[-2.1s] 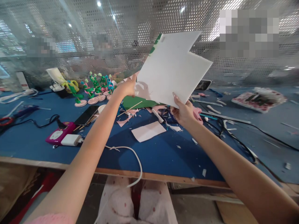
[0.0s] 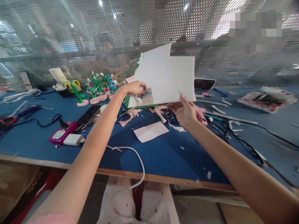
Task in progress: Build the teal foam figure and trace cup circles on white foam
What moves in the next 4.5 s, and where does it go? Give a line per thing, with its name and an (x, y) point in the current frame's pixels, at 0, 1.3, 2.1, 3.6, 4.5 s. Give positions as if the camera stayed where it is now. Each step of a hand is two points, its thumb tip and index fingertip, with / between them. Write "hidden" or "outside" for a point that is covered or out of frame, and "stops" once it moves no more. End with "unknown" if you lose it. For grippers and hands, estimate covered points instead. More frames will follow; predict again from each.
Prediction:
white foam sheet: (164, 78) (176, 71) (170, 74) (165, 75) (177, 77)
thin translucent backing film: (142, 97) (145, 93) (132, 87) hidden hidden
left hand: (146, 94)/(146, 94) (143, 97)/(142, 96) (137, 84)/(133, 83) unknown
right hand: (181, 92)/(178, 95) (178, 95)/(179, 93) (177, 98)/(179, 93) (172, 100)/(173, 95) (179, 94)/(175, 95)

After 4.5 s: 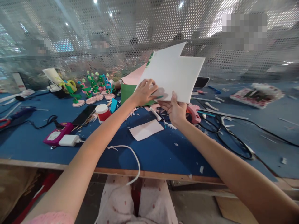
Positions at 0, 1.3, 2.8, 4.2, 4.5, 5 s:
white foam sheet: (171, 76) (164, 79) (165, 71) (157, 80) (160, 77) (156, 89)
left hand: (158, 97)/(158, 90) (159, 102)/(163, 100) (158, 94)/(155, 95) (143, 79)/(140, 82) (158, 88)/(151, 79) (153, 89)/(153, 90)
right hand: (172, 93)/(169, 93) (172, 94)/(165, 100) (169, 96)/(167, 92) (161, 102)/(158, 99) (162, 103)/(160, 99) unknown

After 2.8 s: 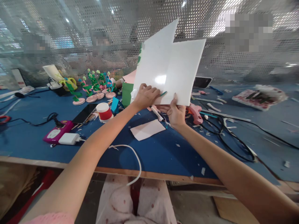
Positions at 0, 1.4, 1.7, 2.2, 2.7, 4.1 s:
white foam sheet: (168, 70) (160, 80) (163, 76) (158, 88) (155, 102) (154, 101)
left hand: (160, 93)/(156, 94) (145, 77)/(142, 81) (161, 87)/(153, 78) (156, 88)/(156, 89) (158, 103)/(152, 98) (145, 90)/(141, 97)
right hand: (171, 96)/(169, 92) (163, 101)/(160, 99) (165, 103)/(162, 99) unknown

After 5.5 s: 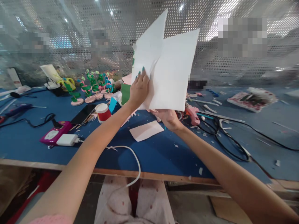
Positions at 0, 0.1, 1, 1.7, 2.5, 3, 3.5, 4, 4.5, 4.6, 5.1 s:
white foam sheet: (163, 70) (167, 72) (163, 75) (159, 65) (154, 99) (150, 102) (152, 101) (149, 101) (145, 104) stops
thin translucent backing film: (152, 72) (156, 72) (150, 69) (140, 60) (137, 77) (137, 85) (130, 76) (125, 74) (121, 75) (122, 76) (124, 80)
left hand: (146, 81)/(150, 77) (148, 82)/(152, 76) (140, 70)/(143, 70) (130, 55)/(132, 51) (148, 85)/(138, 87) (137, 80)/(136, 85) (123, 71)/(125, 74) (118, 67)/(119, 72) (115, 68)/(117, 72) (117, 69)/(118, 73) (120, 67)/(123, 67)

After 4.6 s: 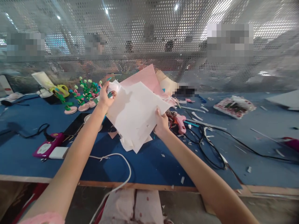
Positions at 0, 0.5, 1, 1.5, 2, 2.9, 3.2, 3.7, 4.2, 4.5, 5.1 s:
white foam sheet: (136, 114) (138, 115) (138, 116) (138, 116) (138, 117) (138, 118) (138, 118) (141, 117) stops
thin translucent backing film: (114, 88) (116, 91) (117, 94) (118, 94) (117, 96) (119, 98) (120, 99) (120, 99) (121, 100) stops
left hand: (109, 81)/(110, 85) (111, 80)/(114, 80) (114, 81)/(117, 83) (114, 81)/(118, 83) (117, 83)/(119, 86) (122, 83)/(123, 91) (124, 85)/(125, 92) (122, 83)/(120, 91) (124, 88)/(117, 87) (126, 87)/(117, 83) (124, 90)/(121, 89)

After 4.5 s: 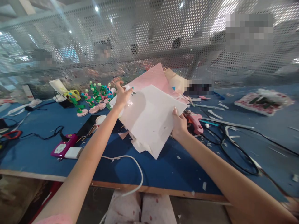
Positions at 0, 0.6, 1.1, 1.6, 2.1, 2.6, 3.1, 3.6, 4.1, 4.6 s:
white foam sheet: (151, 118) (151, 119) (150, 119) (151, 116) (156, 112) (154, 111) (155, 111) (159, 99) (166, 92) (167, 92)
thin translucent backing film: (129, 101) (130, 102) hidden hidden hidden (125, 93) (124, 91) (128, 88) (130, 116) (120, 118)
left hand: (134, 87)/(126, 84) (133, 91)/(130, 89) (137, 91)/(129, 89) (135, 89)/(125, 89) (131, 87)/(127, 94) (127, 81)/(123, 91) (112, 76)/(117, 80) (123, 77)/(122, 76) (145, 97)/(144, 99) (138, 113)/(134, 112)
right hand: (173, 108)/(172, 109) (173, 109)/(172, 109) (173, 107)/(171, 107) (176, 105)/(174, 105) (183, 103)/(179, 103) (181, 105)/(178, 104) (182, 106)/(179, 105) (187, 103)/(184, 102) (182, 106)/(180, 101) (181, 106)/(182, 101)

